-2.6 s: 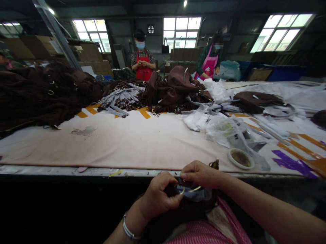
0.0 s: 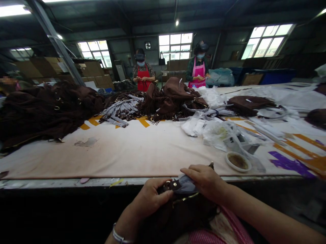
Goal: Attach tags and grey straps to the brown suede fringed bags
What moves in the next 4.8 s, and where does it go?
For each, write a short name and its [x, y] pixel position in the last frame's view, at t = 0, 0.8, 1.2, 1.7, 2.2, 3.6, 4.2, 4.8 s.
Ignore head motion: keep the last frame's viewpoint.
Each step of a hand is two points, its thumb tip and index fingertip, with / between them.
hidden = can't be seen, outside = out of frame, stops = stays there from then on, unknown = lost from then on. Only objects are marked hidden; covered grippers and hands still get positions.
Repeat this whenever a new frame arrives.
brown suede fringed bag: [178, 217] [182, 210] [172, 206] [179, 198] [191, 203] [199, 196] [198, 197] [174, 192]
grey wrapped strap: [187, 183] [163, 147] [143, 136] [162, 147] [159, 140] [158, 156] [158, 158] [175, 160]
left hand: [174, 193]/[179, 185] [148, 155]/[150, 157] [137, 157]/[140, 159] [137, 165]/[141, 163] [190, 172]/[209, 164] [187, 182]/[192, 174] [186, 180]/[190, 173] [211, 167]/[213, 170]
right hand: [193, 178]/[180, 173] [182, 174]/[176, 168] [179, 165]/[176, 171] [203, 148]/[201, 157] [187, 164]/[187, 173] [211, 170]/[206, 168] [216, 162]/[210, 162] [212, 165]/[208, 167]

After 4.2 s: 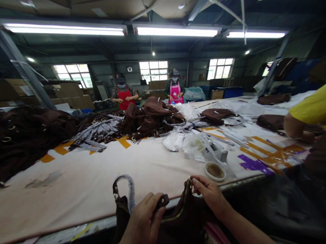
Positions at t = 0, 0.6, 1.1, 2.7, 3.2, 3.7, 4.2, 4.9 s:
brown suede fringed bag: [178, 227] [151, 229] [147, 227] [131, 243] [150, 227] [175, 232] [168, 241] [167, 238]
grey wrapped strap: [131, 188] [153, 185] [154, 186] [152, 191] [157, 188] [150, 182] [138, 183] [140, 184]
left hand: [163, 209]/[166, 199] [188, 187]/[191, 188] [187, 190]/[190, 197] [179, 188]/[179, 192] [189, 188]/[190, 192] [177, 181]/[178, 180] [169, 195]/[167, 181] [168, 194]/[169, 190]
right hand: [191, 180]/[187, 180] [188, 183]/[185, 187] [189, 187]/[187, 187] [187, 191]/[189, 196] [192, 190]/[192, 198] [223, 205]/[218, 208] [211, 205]/[205, 203] [185, 189]/[182, 188]

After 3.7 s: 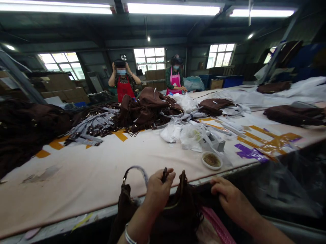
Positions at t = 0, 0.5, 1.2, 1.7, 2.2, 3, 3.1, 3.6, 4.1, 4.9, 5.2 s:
brown suede fringed bag: [171, 220] [164, 229] [163, 226] [168, 226] [138, 224] [138, 221] [138, 221] [162, 238] [162, 241] [157, 243] [156, 243]
grey wrapped strap: [145, 175] [133, 176] [135, 177] [148, 178] [148, 179] [148, 183] stops
left hand: [173, 173]/[174, 171] [164, 187]/[162, 173] [164, 185]/[165, 181] [180, 180]/[183, 183] [182, 188]/[185, 184] [184, 202]/[188, 193] [184, 203]/[189, 195] [176, 189]/[173, 202] [172, 192]/[168, 201] [169, 198]/[165, 209] [168, 198]/[164, 208]
right hand: [218, 193]/[212, 196] [206, 193]/[200, 192] [180, 180]/[177, 179] [184, 193]/[183, 199] [183, 180]/[187, 190] [186, 180]/[178, 181] [187, 184]/[177, 184] [182, 203]/[172, 194] [175, 208]/[170, 198] [170, 213]/[169, 207] [170, 213]/[168, 207]

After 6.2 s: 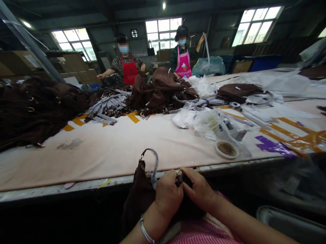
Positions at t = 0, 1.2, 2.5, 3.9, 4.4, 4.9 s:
brown suede fringed bag: [150, 203] [168, 211] [168, 212] [147, 182] [173, 209] [175, 212]
left hand: [177, 178]/[179, 184] [180, 171]/[181, 180] [180, 170]/[177, 181] [186, 175]/[186, 168] [185, 182]/[191, 171] [185, 187]/[190, 184]
right hand: [182, 182]/[178, 172] [182, 182]/[178, 173] [183, 183]/[179, 174] [188, 174]/[183, 169] [192, 177]/[186, 172] [191, 180]/[186, 173]

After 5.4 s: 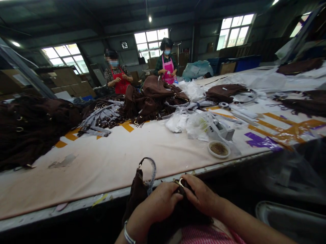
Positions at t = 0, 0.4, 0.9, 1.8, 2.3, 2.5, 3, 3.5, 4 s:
brown suede fringed bag: [171, 224] [171, 222] [168, 219] [170, 221] [164, 221] [167, 225] [163, 226] [168, 224] [163, 210]
grey wrapped strap: [154, 170] [155, 170] [157, 169] [156, 170] [158, 169] [156, 169] [157, 168] [150, 167] [158, 155]
left hand: [182, 196]/[185, 199] [183, 195]/[185, 200] [182, 186]/[180, 190] [174, 175]/[176, 173] [182, 186]/[186, 180] [175, 178]/[177, 175] [183, 191]/[189, 185] [176, 173]/[176, 167] [138, 168]/[135, 162]
right hand: [185, 189]/[180, 181] [186, 189]/[181, 182] [187, 195]/[182, 191] [183, 198]/[185, 199] [185, 215]/[183, 208] [182, 206]/[185, 203] [184, 222]/[182, 213] [180, 205]/[181, 198] [189, 170]/[187, 171]

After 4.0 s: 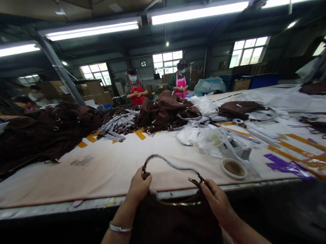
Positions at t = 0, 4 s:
brown suede fringed bag: [173, 222] [156, 169]
grey wrapped strap: [171, 165] [144, 137]
left hand: [150, 175]/[148, 168] [135, 174]/[134, 173]
right hand: [201, 184]/[199, 185] [183, 163]/[180, 158]

